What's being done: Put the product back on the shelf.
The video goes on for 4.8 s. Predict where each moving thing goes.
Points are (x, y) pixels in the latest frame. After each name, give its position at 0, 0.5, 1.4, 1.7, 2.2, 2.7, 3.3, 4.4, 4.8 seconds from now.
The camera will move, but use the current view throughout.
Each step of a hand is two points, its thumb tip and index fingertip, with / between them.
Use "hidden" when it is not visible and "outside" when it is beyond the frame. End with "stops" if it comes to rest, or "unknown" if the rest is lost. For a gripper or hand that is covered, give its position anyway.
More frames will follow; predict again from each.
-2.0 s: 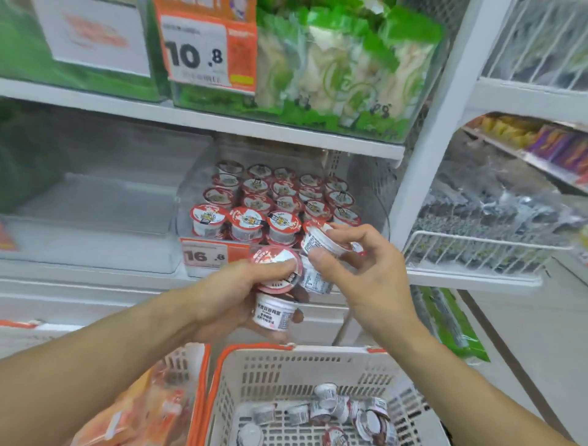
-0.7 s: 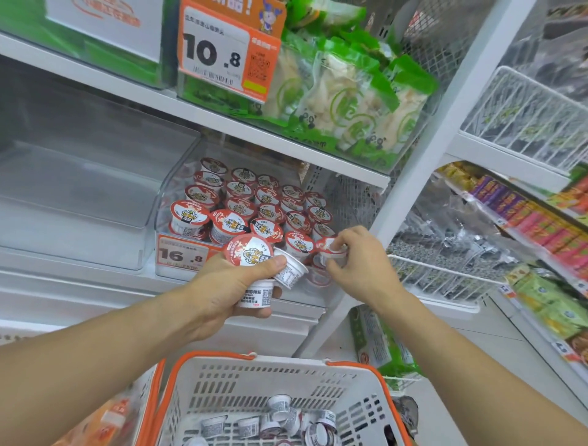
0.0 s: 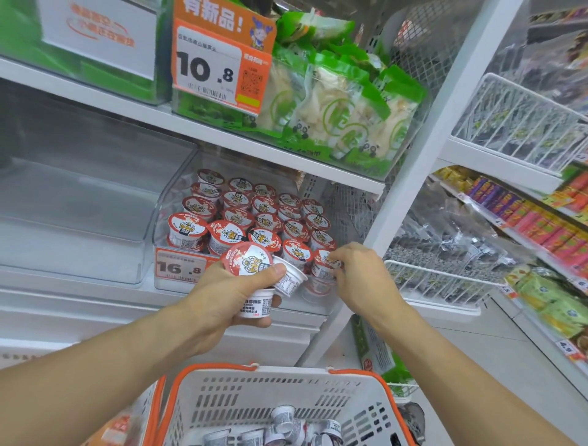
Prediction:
small white cup with red lid: (289, 277) (280, 258) (214, 170) stops
small white cup with red lid: (248, 261) (241, 246) (184, 205) (210, 216) (227, 184) (209, 180) (211, 178) hidden hidden
small white cup with red lid: (256, 303) (247, 285) (181, 248) (211, 247) (196, 202) (198, 198) (201, 191) hidden hidden
left hand: (287, 270)/(281, 267) (258, 246)/(284, 258) (210, 212)/(205, 209) (230, 254)/(228, 213) (218, 222)/(209, 194) (206, 205)/(203, 182) (200, 199)/(204, 173) outside outside
right hand: (342, 267)/(332, 269) (274, 280)/(274, 252) (218, 171)/(221, 170) (201, 225)/(196, 195) (214, 187)/(225, 175) (217, 184)/(216, 176) (209, 185)/(214, 175) outside outside

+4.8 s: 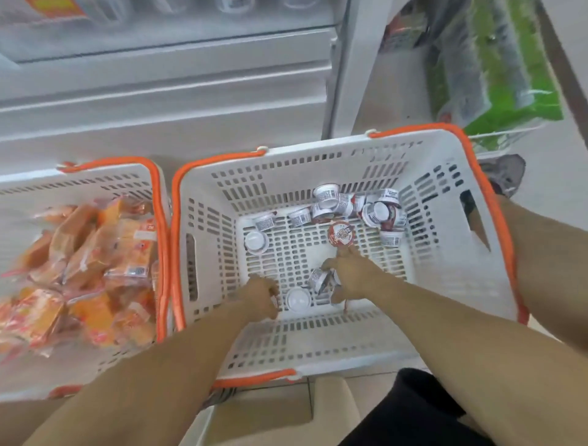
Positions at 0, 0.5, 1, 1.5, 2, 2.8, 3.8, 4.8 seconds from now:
small white cup with red lid: hidden (343, 297) (329, 243) (224, 132) outside outside outside outside
small white cup with red lid: (298, 299) (305, 302) (306, 266) (133, 150) outside outside outside outside
small white cup with red lid: (273, 302) (295, 304) (279, 288) (50, 234) outside outside outside hidden
left hand: (273, 313)/(277, 298) (310, 320)/(301, 291) (303, 264)/(302, 277) (148, 129)/(180, 186) outside outside unknown
right hand: (332, 300)/(325, 267) (345, 313)/(339, 285) (325, 248)/(324, 244) (171, 181)/(193, 136) outside outside outside outside

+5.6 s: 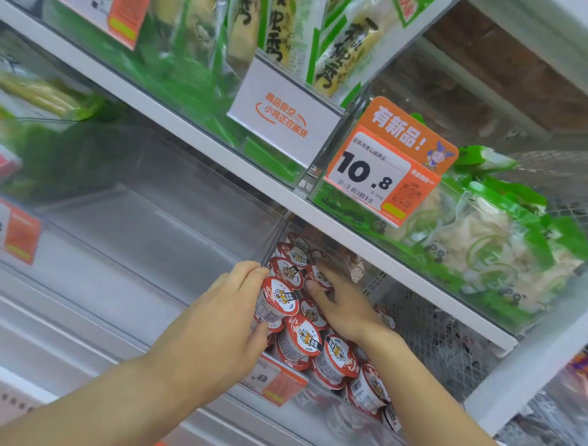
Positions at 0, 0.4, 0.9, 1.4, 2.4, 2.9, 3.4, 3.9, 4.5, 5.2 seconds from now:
left hand: (276, 310)/(278, 258) (265, 322)/(271, 267) outside outside outside outside outside outside outside outside
right hand: (306, 279)/(314, 258) (331, 294)/(333, 270) outside outside outside outside outside outside outside outside/(424, 432)

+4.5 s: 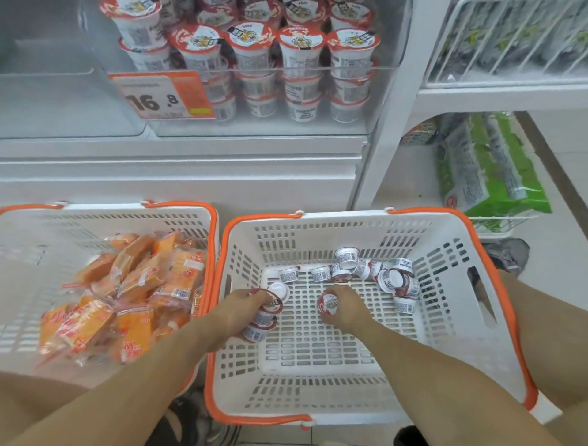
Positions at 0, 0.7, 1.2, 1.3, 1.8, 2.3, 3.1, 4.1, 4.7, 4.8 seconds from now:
small white cup with red lid: (329, 304) (241, 13) outside outside outside stops
small white cup with red lid: (266, 307) (150, 107) (136, 79) (137, 75) (135, 52) (178, 4) hidden hidden (186, 6) (186, 6)
small white cup with red lid: (257, 329) (140, 136) (130, 116) (131, 114) (131, 96) (123, 40) outside outside outside outside
left hand: (271, 295)/(274, 301) (174, 99)/(183, 113) (157, 67)/(171, 76) (154, 63)/(169, 69) (149, 43)/(165, 42) (174, 64)/(141, 8) outside (229, 21)/outside (300, 192)/(292, 194) (302, 235)/(301, 225)
right hand: (319, 317)/(323, 294) (225, 50)/(262, 6) outside outside (146, 83)/(93, 11) (177, 25)/(185, 3) outside outside (327, 236)/(326, 232) (340, 264)/(340, 249)

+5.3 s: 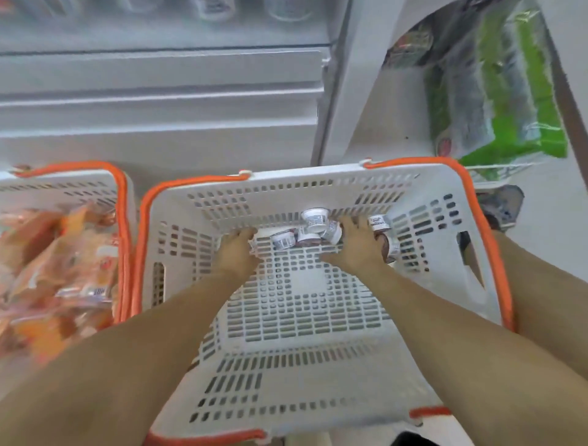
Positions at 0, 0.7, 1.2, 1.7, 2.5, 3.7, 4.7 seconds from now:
small white cup with red lid: hidden (302, 288) (301, 303) (305, 291) (295, 295) outside outside
small white cup with red lid: (253, 246) (253, 303) (252, 311) (251, 316) (260, 320) hidden hidden
small white cup with red lid: (242, 290) (269, 316) (275, 328) stops
left hand: (258, 257)/(254, 229) (257, 316)/(259, 292) (259, 321)/(257, 306) (266, 330)/(252, 308) (277, 298)/(273, 305) unknown
right hand: (319, 256)/(336, 222) (290, 304)/(304, 281) (302, 332)/(298, 285) (289, 305)/(298, 279) (280, 301)/(284, 285) outside unknown

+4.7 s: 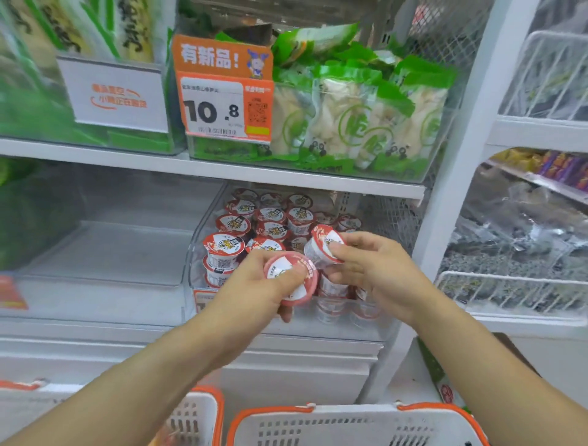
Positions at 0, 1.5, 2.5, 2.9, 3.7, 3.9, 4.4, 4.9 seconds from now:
small white cup with red lid: (324, 246) (307, 230) (319, 227) hidden hidden hidden hidden hidden
small white cup with red lid: (290, 277) (308, 253) (313, 249) hidden hidden hidden hidden hidden
left hand: (301, 263)/(298, 263) (312, 260)/(306, 237) (333, 325)/(332, 328) outside outside outside outside outside
right hand: (329, 250)/(327, 246) (331, 258)/(306, 232) (372, 368)/(361, 362) outside outside outside/(367, 444) outside outside

